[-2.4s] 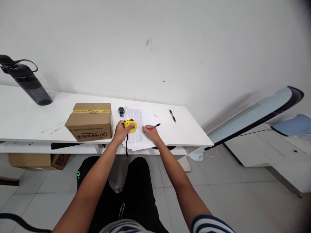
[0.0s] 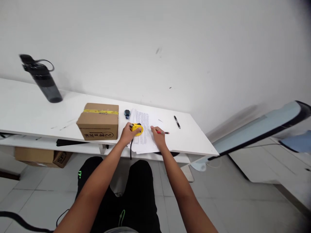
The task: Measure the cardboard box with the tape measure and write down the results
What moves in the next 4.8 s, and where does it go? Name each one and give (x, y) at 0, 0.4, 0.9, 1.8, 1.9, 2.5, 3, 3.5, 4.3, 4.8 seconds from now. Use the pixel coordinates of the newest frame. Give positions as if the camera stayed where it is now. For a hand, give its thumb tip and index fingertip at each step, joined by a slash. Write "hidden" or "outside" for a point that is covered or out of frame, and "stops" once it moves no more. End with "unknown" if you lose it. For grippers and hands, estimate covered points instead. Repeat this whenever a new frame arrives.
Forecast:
yellow tape measure: (137, 129) (143, 138) (126, 138) (116, 119) (111, 108) (84, 109) (86, 110) (89, 110) (122, 114) (124, 116)
red pen: (161, 132) (144, 129) stops
left hand: (141, 129)/(135, 127) (148, 145)/(144, 135) (126, 143)/(115, 132) (83, 119)/(78, 115) (82, 120)/(76, 117) (86, 122)/(80, 114) (85, 123)/(83, 116) stops
right hand: (153, 128)/(152, 132) (152, 127)/(152, 122) (141, 133)/(136, 121) (122, 108)/(116, 111) (109, 103)/(110, 106) (79, 117)/(86, 109) (81, 115)/(83, 97) (85, 114)/(83, 104) (119, 118)/(117, 109) (123, 121)/(122, 111)

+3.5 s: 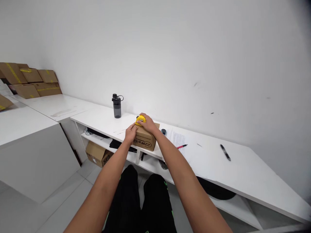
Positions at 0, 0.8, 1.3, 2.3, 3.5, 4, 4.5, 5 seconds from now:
yellow tape measure: (141, 120) (162, 125) (164, 127) (158, 124) (149, 118) (149, 119) (159, 129) (163, 130)
left hand: (137, 128)/(137, 124) (137, 127)/(136, 123) (137, 127)/(136, 123) (135, 126)/(135, 123) (151, 141)/(143, 134) (144, 127)/(146, 121) stops
right hand: (139, 122)/(138, 115) (160, 128)/(159, 121) (163, 131)/(162, 124) (157, 129)/(156, 121) (147, 120)/(149, 113) (146, 121)/(147, 115) (158, 130)/(158, 124) (160, 132)/(161, 124)

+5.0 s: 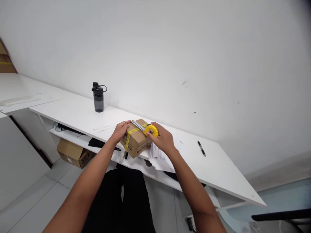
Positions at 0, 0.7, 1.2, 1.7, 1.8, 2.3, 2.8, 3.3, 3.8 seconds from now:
cardboard box with yellow tape: (136, 138) (132, 137) (123, 139) (127, 134) stops
yellow tape measure: (151, 131) (153, 121) (132, 120) (124, 115) (124, 115) (123, 115) (121, 114) (122, 115) (125, 116)
left hand: (129, 125)/(132, 122) (116, 131)/(115, 134) (120, 117)/(121, 116) (129, 122)/(127, 115) (128, 122)/(127, 115) (128, 125)/(127, 124) (127, 123)/(124, 114) (126, 123)/(125, 116) (127, 123)/(127, 116)
right hand: (148, 133)/(150, 124) (153, 119)/(157, 114) (130, 120)/(134, 113) (122, 117)/(123, 107) (122, 116)/(122, 107) (120, 118)/(122, 107) (119, 116)/(119, 112) (123, 120)/(119, 114) (125, 120)/(119, 112)

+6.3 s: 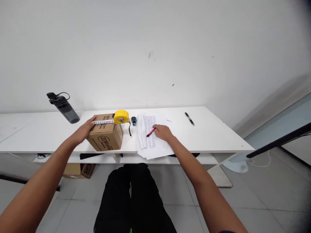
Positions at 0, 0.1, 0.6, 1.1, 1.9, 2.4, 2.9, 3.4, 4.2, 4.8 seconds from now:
red pen: (151, 132) (151, 132) (166, 136) (166, 134) (167, 135) (168, 134) stops
right hand: (156, 129)/(152, 128) (157, 130)/(153, 127) (156, 132)/(158, 134) (155, 134)/(162, 139) (156, 135)/(161, 140) (157, 134)/(162, 139) (158, 134)/(163, 139) stops

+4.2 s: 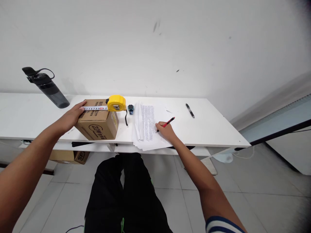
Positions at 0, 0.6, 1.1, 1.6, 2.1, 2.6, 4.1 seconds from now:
cardboard box with yellow tape: (98, 120) (98, 120) (98, 120) (98, 120) (98, 128) (106, 131) (108, 127)
yellow tape measure: (116, 103) (116, 103) (116, 103) (117, 106) (93, 102) (86, 103) (113, 117)
red pen: (167, 124) (166, 124) (166, 126) (138, 136) stops
left hand: (83, 106)/(86, 100) (83, 106)/(85, 101) (82, 107)/(84, 101) (81, 111)/(80, 103) (75, 109)/(72, 106) (88, 121)/(79, 115) (82, 116)/(88, 111)
right hand: (156, 124)/(162, 130) (156, 125)/(163, 130) (158, 121)/(157, 123) (114, 117)/(119, 94) (80, 107)/(86, 97) (81, 108)/(83, 96) (100, 125)/(100, 109)

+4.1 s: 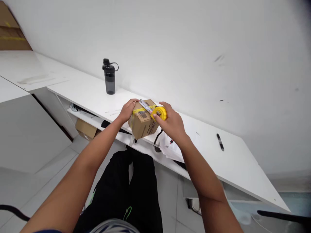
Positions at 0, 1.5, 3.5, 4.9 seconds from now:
yellow tape measure: (159, 113) (141, 105) (140, 107) (147, 107)
left hand: (135, 103)/(139, 101) (135, 102)/(133, 98) unknown
right hand: (155, 115)/(157, 104) (142, 108)/(135, 98) (137, 106)/(137, 99) (142, 108)/(143, 101)

